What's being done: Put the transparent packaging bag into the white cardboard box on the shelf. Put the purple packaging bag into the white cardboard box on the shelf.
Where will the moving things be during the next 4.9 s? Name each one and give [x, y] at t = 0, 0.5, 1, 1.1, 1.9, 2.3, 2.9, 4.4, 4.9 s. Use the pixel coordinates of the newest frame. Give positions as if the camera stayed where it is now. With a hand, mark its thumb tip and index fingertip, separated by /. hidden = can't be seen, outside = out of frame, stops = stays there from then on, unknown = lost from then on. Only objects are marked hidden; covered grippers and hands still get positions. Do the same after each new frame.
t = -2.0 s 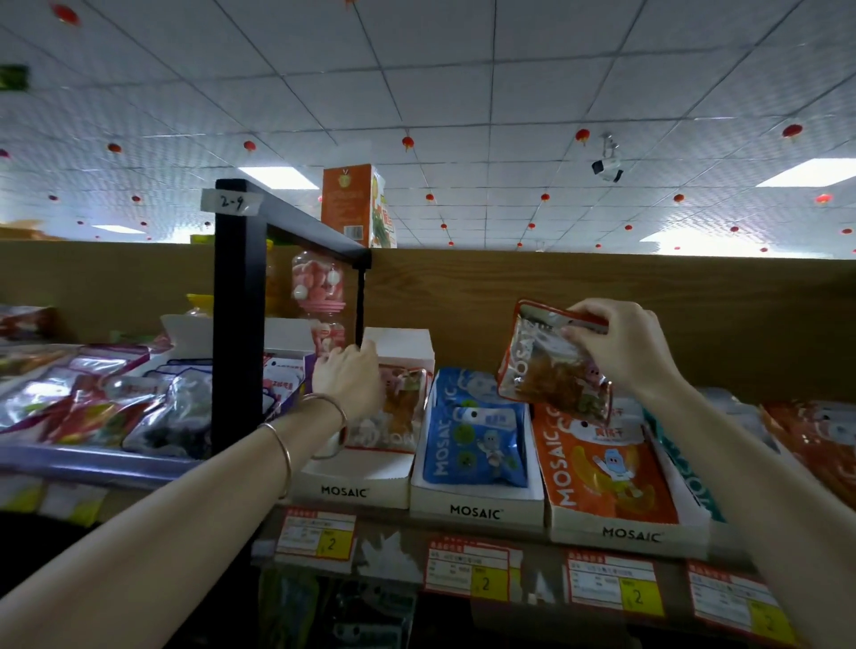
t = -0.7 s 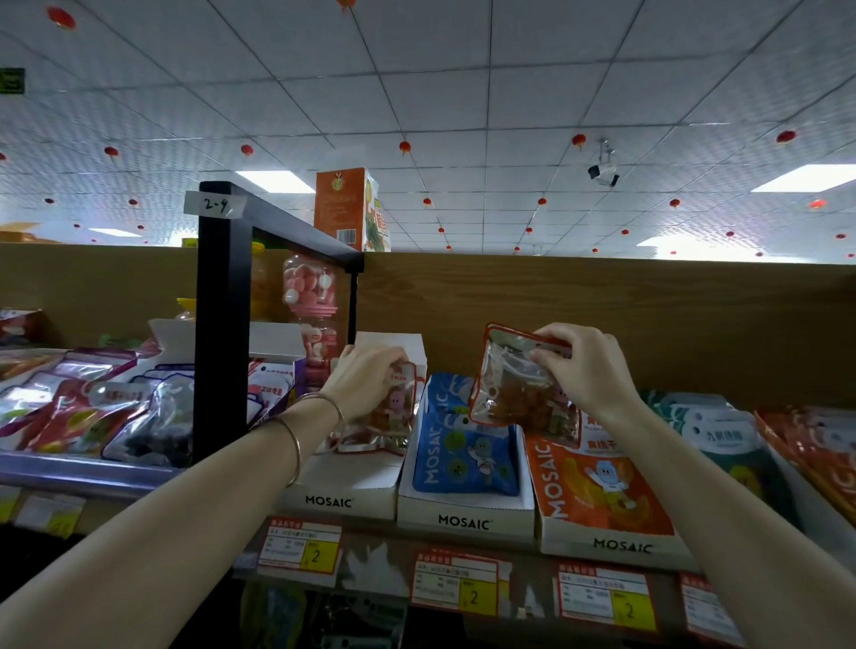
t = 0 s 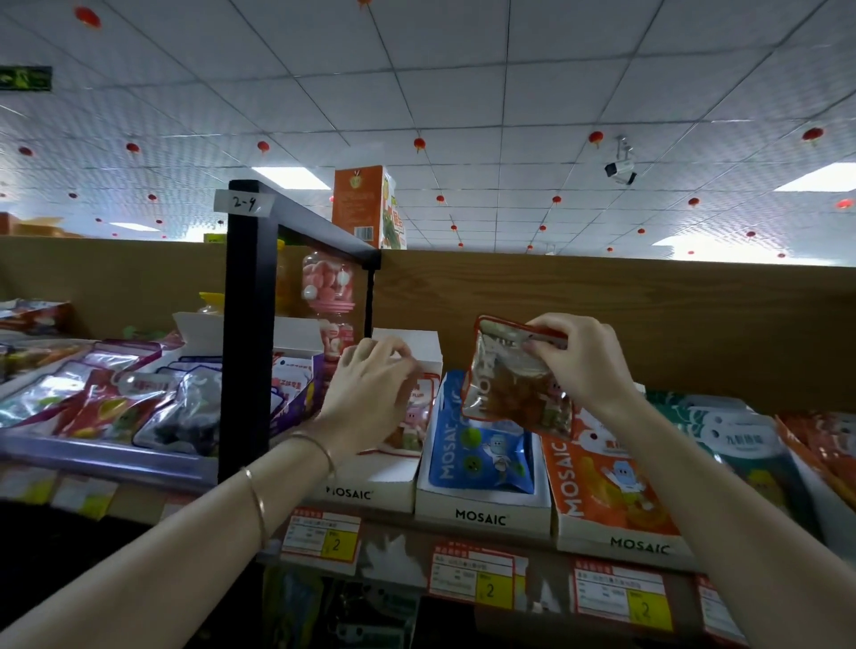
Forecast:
transparent red-edged snack bag: [516, 377] [384, 387] [381, 407] [382, 412] [383, 436] [375, 439] stops
left hand: [409, 382]/[420, 368] [370, 488]/[372, 487] [341, 507]/[365, 477] [339, 506]/[365, 478] [344, 502]/[365, 479] [340, 489]/[362, 464] [135, 410]/[149, 393] [92, 404]/[207, 360] [129, 378]/[176, 313]
right hand: [525, 339]/[518, 333] [398, 344]/[386, 336] [380, 366]/[381, 361] [379, 375]/[381, 368] [382, 379]/[393, 349] [375, 356]/[375, 348] [146, 340]/[148, 339] [205, 399]/[203, 352] [205, 400]/[197, 377]

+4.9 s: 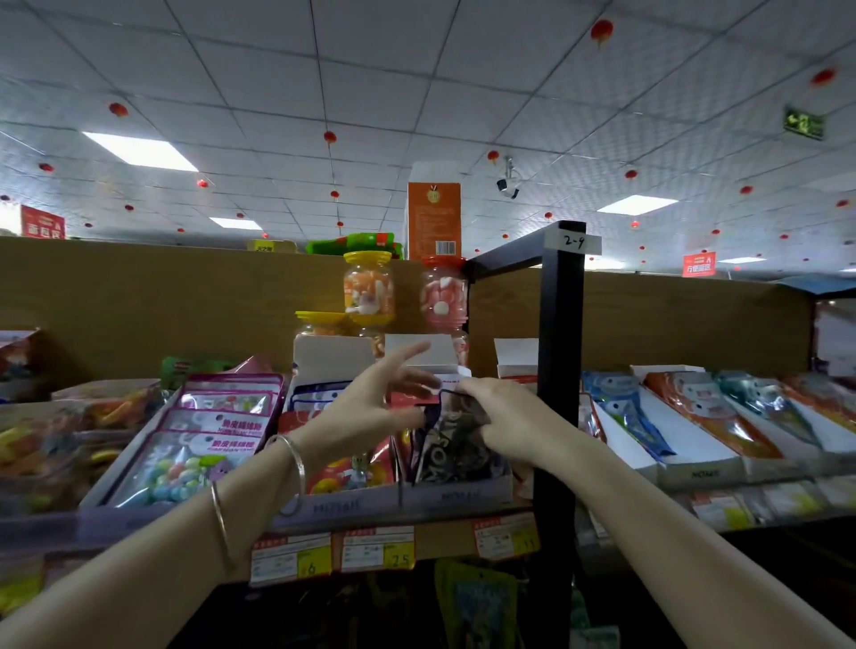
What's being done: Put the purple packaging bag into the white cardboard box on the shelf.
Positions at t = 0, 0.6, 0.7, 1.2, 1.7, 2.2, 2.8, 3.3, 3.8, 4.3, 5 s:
bunch of purple snack bags: [455, 436] [464, 390] [473, 382] [497, 376] [510, 370] [503, 379] [484, 384] [468, 391] [474, 393] [494, 395] [515, 405]
red MOSAIC snack bag: hidden [441, 446] [441, 446] [448, 442] [438, 427] [443, 439] [445, 449] [445, 449] [445, 449] [445, 449] hidden
red MOSAIC snack bag: [348, 468] [348, 468] [348, 468] [348, 468] [348, 468] [348, 468] [348, 468] [336, 458] [336, 448] [328, 438] [425, 443]
left hand: [431, 414]/[433, 341] [408, 385]/[411, 384] [419, 401]/[418, 398] [449, 461]/[442, 406] [436, 382]/[430, 382] [432, 420]/[432, 411] [350, 413]/[348, 415] [328, 455]/[340, 447] [339, 440]/[344, 398] [357, 422]/[359, 388] [464, 419]/[464, 398]
right hand: [483, 424]/[451, 404] [494, 372]/[481, 361] [495, 372]/[490, 355] [510, 362]/[513, 340] [522, 352]/[528, 335] [512, 362]/[514, 338] [489, 359]/[487, 336] [475, 362]/[473, 336] [483, 367]/[478, 345] [508, 371]/[509, 353] [529, 375]/[532, 360]

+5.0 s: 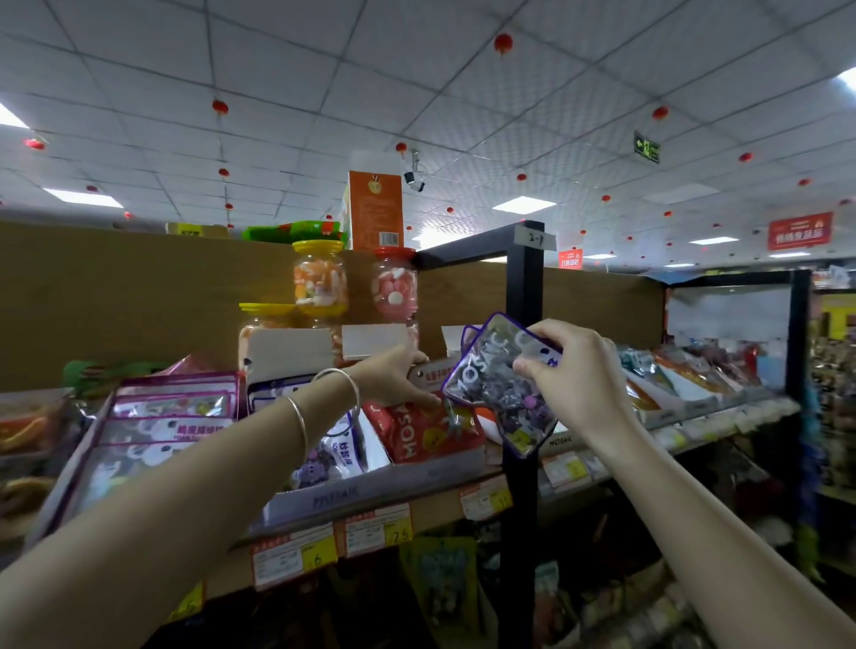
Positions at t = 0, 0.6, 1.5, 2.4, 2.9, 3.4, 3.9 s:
bunch of purple snack bags: [503, 381] [497, 383] [451, 383] [450, 382] [440, 381] [327, 393] [321, 439]
red MOSAIC snack bag: [425, 423] [427, 430] [399, 434] stops
single purple snack bag: [325, 452] [325, 452] [309, 443] [302, 379] [309, 440] [298, 457] hidden
left hand: [440, 400]/[434, 382] [441, 419]/[432, 399] [333, 454]/[333, 393] [311, 352]/[288, 335] [308, 417]/[312, 391] [258, 353]/[270, 368] [293, 387]/[292, 389]
right hand: [514, 354]/[515, 342] [506, 357]/[504, 344] [456, 356]/[458, 343] [455, 356]/[456, 344] [442, 356]/[440, 342] [329, 366]/[324, 349] [313, 412]/[283, 390]

